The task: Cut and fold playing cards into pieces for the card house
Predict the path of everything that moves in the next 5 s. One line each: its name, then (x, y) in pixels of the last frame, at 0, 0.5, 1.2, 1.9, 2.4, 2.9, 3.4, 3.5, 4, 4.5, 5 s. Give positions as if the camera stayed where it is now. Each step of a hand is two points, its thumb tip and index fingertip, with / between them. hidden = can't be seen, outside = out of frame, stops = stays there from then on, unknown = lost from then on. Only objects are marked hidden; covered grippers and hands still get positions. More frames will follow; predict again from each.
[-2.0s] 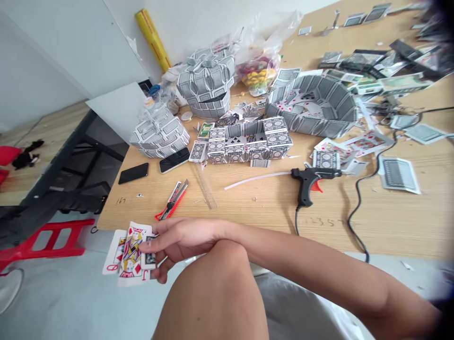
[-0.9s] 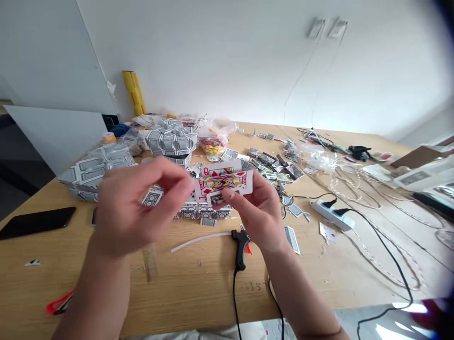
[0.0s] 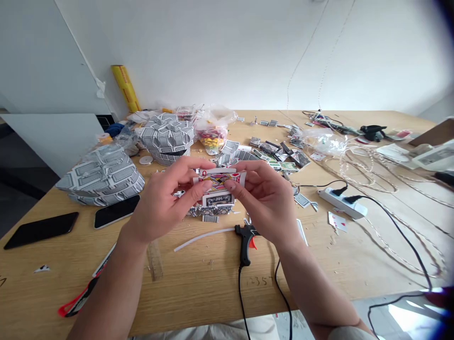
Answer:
jack and queen playing cards: (219, 183) (216, 182) (216, 183) (218, 185) (219, 188) (219, 192) (219, 193) (219, 194) (218, 188) (214, 184) (215, 181)
left hand: (211, 185)/(213, 169) (211, 188)/(206, 166) (211, 195)/(211, 167) (209, 182)/(203, 183) (211, 187)/(207, 187) (209, 188)/(213, 182) (205, 185)/(213, 188) (205, 184)/(213, 187) (218, 178)/(212, 175) (216, 179)/(212, 180) (219, 178)/(216, 179)
right hand: (225, 184)/(232, 173) (219, 198)/(227, 164) (222, 189)/(224, 162) (217, 193)/(225, 168) (221, 189)/(223, 168) (226, 187)/(224, 181) (225, 189)/(221, 186) (226, 187)/(221, 186) (232, 187)/(218, 184) (219, 185)/(213, 178) (224, 180)/(223, 177)

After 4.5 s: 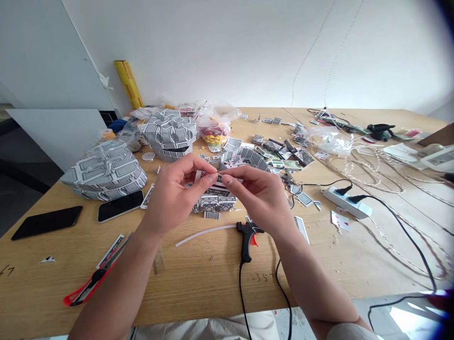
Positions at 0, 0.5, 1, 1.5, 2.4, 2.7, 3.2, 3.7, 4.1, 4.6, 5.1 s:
jack and queen playing cards: (217, 179) (219, 176) (219, 181) (215, 177) (212, 178) (212, 178) (219, 182) (221, 190) (223, 191) (219, 184) (219, 185)
left hand: (219, 174)/(215, 175) (223, 173)/(219, 174) (221, 173)/(220, 179) (224, 178)/(214, 182) (217, 176)/(207, 185) (217, 173)/(206, 185) (221, 175)/(217, 175) (222, 179)/(221, 172) (221, 175)/(221, 178) (222, 178)/(218, 167) (215, 168)/(214, 177)
right hand: (222, 180)/(216, 173) (228, 175)/(227, 172) (224, 183)/(224, 183) (221, 182)/(225, 184) (207, 192)/(220, 199) (207, 193)/(219, 196) (224, 178)/(227, 175) (224, 183)/(230, 176) (231, 177)/(226, 180) (225, 177)/(222, 172) (225, 177)/(226, 166)

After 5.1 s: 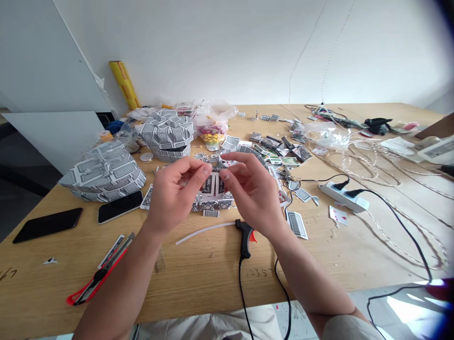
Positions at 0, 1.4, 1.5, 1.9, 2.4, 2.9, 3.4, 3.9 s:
jack and queen playing cards: (214, 183) (213, 163) (213, 162) (215, 165) (216, 165) (217, 172) (223, 171) (228, 172)
left hand: (210, 166)/(210, 175) (215, 186)/(211, 181) (214, 184)/(209, 181) (221, 179)/(197, 169) (223, 178)/(211, 166) (223, 184)/(212, 188) (226, 190)/(217, 181) (223, 174)/(220, 175)
right hand: (220, 175)/(220, 164) (229, 188)/(219, 178) (223, 192)/(220, 180) (223, 182)/(241, 169) (218, 183)/(222, 174) (219, 179)/(220, 172) (219, 176)/(228, 171) (226, 172)/(232, 169)

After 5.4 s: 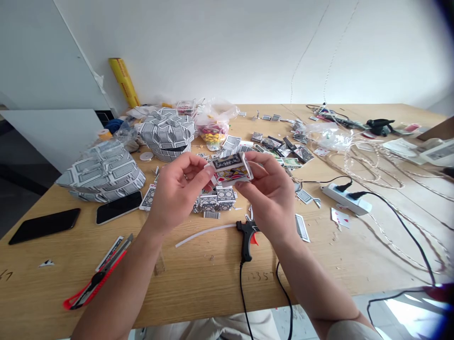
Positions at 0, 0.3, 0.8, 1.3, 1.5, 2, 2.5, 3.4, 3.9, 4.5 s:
jack and queen playing cards: (230, 170) (224, 170) (223, 173) (218, 174) (217, 176) (213, 174) (212, 174) (225, 182) (239, 168) (224, 167)
left hand: (217, 168)/(212, 173) (212, 171)/(203, 181) (211, 181)/(211, 164) (199, 162)/(189, 160) (210, 169)/(199, 167) (210, 171)/(209, 163) (205, 172)/(206, 161) (219, 191)/(235, 168) (226, 183)/(236, 158) (225, 174)/(235, 159)
right hand: (234, 180)/(241, 159) (233, 176)/(239, 151) (239, 167)/(254, 148) (224, 180)/(233, 174) (222, 180)/(237, 174) (220, 183)/(231, 177) (218, 185)/(226, 178) (229, 178)/(232, 170) (233, 176)/(251, 164) (226, 183)/(227, 156)

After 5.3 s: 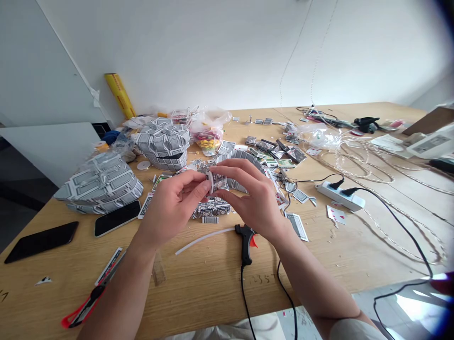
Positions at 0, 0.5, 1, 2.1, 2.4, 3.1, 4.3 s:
jack and queen playing cards: (215, 181) (212, 187) (211, 190) (212, 187) (215, 186) (217, 185) (216, 182)
left hand: (216, 183)/(217, 182) (214, 185)/(213, 191) (212, 188)/(208, 196) (212, 185)/(205, 205) (216, 194)/(207, 201) (217, 188)/(209, 202) (210, 174)/(204, 188)
right hand: (217, 187)/(208, 171) (217, 190)/(204, 176) (214, 194)/(201, 181) (215, 193)/(202, 180) (215, 193)/(203, 179) (216, 192)/(206, 179) (219, 173)/(227, 184)

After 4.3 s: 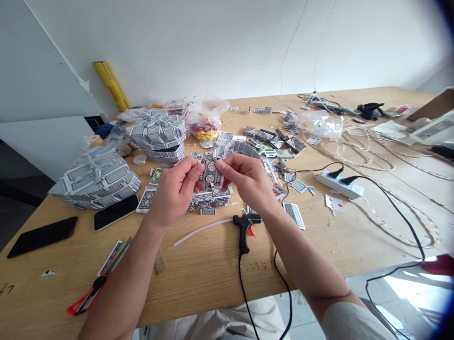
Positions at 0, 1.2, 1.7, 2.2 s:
jack and queen playing cards: (210, 174) (207, 185) (208, 188) (207, 192)
left hand: (203, 165)/(199, 180) (208, 182)/(203, 180) (212, 194)/(202, 191) (212, 193)/(204, 191)
right hand: (212, 163)/(221, 176) (206, 183)/(220, 196) (219, 190)/(215, 184) (213, 200)/(209, 189)

